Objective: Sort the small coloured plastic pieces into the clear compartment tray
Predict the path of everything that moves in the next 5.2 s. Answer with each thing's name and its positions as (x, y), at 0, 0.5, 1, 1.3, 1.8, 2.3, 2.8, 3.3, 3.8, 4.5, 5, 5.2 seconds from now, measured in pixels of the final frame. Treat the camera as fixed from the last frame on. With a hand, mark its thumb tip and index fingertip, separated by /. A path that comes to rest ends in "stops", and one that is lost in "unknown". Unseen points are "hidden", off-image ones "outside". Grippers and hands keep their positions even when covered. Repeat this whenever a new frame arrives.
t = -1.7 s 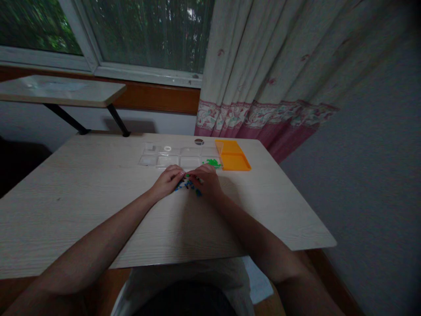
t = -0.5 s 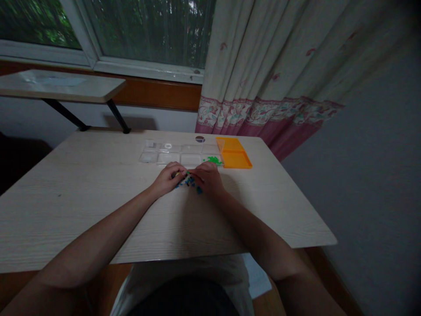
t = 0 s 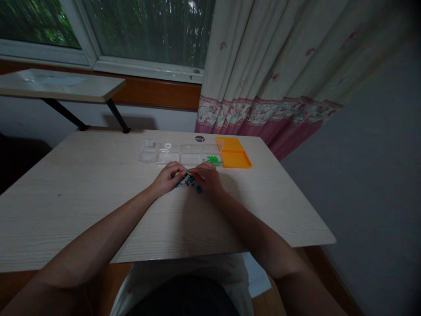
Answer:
small green plastic piece: (188, 171) (196, 165) (212, 157) hidden hidden hidden hidden hidden hidden hidden hidden hidden
right hand: (190, 173)/(187, 172) (198, 166)/(195, 166) (215, 157)/(213, 155) (220, 156)/(219, 155) (222, 157)/(221, 156) (221, 158)/(220, 157) (222, 157)/(220, 156) (199, 168)/(199, 165) (191, 175)/(188, 171) (190, 175)/(189, 173) (191, 175)/(190, 173) (196, 171)/(193, 169)

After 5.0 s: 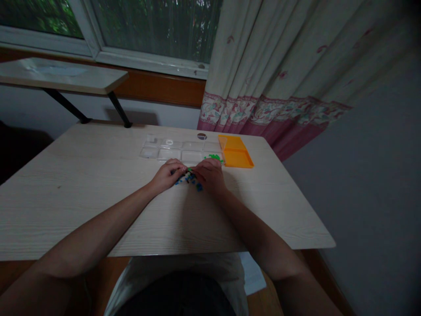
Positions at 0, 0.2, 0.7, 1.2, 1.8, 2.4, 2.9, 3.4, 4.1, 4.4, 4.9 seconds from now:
small green plastic piece: (190, 169) (193, 166) (209, 156) (220, 151) hidden hidden hidden hidden hidden hidden hidden
right hand: (192, 172)/(191, 170) (196, 168)/(194, 166) (212, 158)/(209, 156) (223, 154)/(220, 152) (224, 155)/(223, 154) (223, 156)/(221, 156) stops

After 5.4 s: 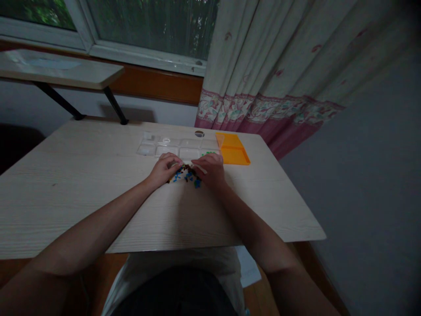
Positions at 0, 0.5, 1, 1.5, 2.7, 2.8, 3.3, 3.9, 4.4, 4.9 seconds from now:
small green plastic piece: hidden hidden (184, 166) (185, 165) (219, 148) (221, 148) hidden hidden hidden hidden
left hand: (182, 164)/(182, 165) (184, 166)/(183, 168) (183, 166)/(184, 169) (184, 165)/(185, 168) (182, 164)/(184, 166) (182, 164)/(183, 165) (182, 164)/(184, 166) (182, 164)/(184, 166) (185, 169)/(185, 168) (190, 183)/(193, 177)
right hand: (193, 167)/(192, 162) (186, 170)/(185, 165) (187, 170)/(185, 166) (189, 169)/(186, 167) (221, 150)/(220, 149) (223, 150)/(221, 149) (227, 149)/(225, 149) (225, 151)/(223, 151) stops

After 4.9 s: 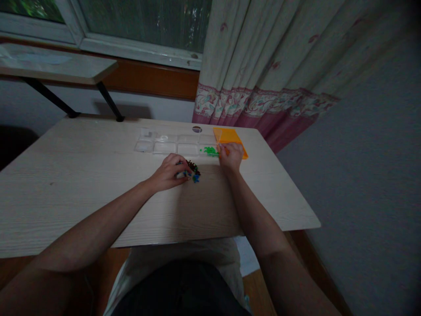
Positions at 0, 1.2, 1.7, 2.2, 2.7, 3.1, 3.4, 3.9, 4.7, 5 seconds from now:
small green plastic piece: hidden (190, 171) (186, 165) (181, 159) (180, 161) (181, 163) (183, 163) (189, 158) (217, 140) (221, 139)
left hand: (189, 178)/(192, 173) (188, 176)/(189, 174) (183, 161)/(182, 162) (182, 159)/(180, 158) (181, 157)/(181, 156) (182, 161)/(183, 158) (182, 162)/(184, 158) (181, 157)/(183, 159) (183, 161)/(182, 169) (183, 162)/(183, 170)
right hand: (222, 145)/(220, 146) (221, 145)/(219, 146) (216, 146)/(215, 147) (185, 165)/(184, 160) (184, 167)/(183, 161) (183, 168)/(182, 163) (184, 167)/(183, 166) (191, 160)/(190, 159) (219, 143)/(216, 141) (224, 142)/(222, 140)

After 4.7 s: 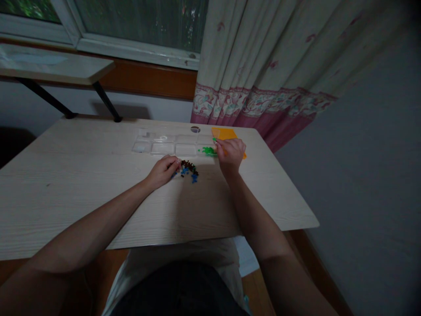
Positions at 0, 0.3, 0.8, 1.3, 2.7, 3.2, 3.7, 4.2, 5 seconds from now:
left hand: (181, 162)/(180, 170) (181, 162)/(181, 170) (181, 163)/(181, 170) (181, 163)/(180, 171) (181, 171)/(182, 170) (182, 172)/(182, 171) (184, 169)/(182, 170) (179, 158)/(179, 163) (178, 157)/(179, 162)
right hand: (217, 143)/(214, 141) (222, 142)/(220, 140) (223, 143)/(220, 143) (217, 148)/(217, 148) (218, 146)/(217, 147) (216, 147)/(215, 147) (216, 147)/(215, 148) (197, 152)/(195, 151) (182, 164)/(179, 160)

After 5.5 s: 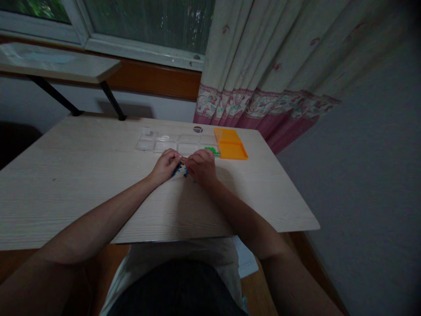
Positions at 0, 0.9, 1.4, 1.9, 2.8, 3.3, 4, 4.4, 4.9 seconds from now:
small green plastic piece: (181, 160) (193, 152) (213, 143) (223, 141) hidden hidden hidden hidden hidden
left hand: (182, 156)/(180, 162) (180, 154)/(184, 159) (179, 153)/(183, 157) (179, 156)/(175, 165) (181, 157)/(176, 166) (182, 160)/(182, 164) (189, 175)/(191, 167) stops
right hand: (185, 163)/(182, 161) (194, 156)/(192, 153) (214, 147)/(212, 144) (225, 144)/(223, 142) (219, 149)/(219, 149) (220, 147)/(220, 147) (217, 147)/(216, 147) stops

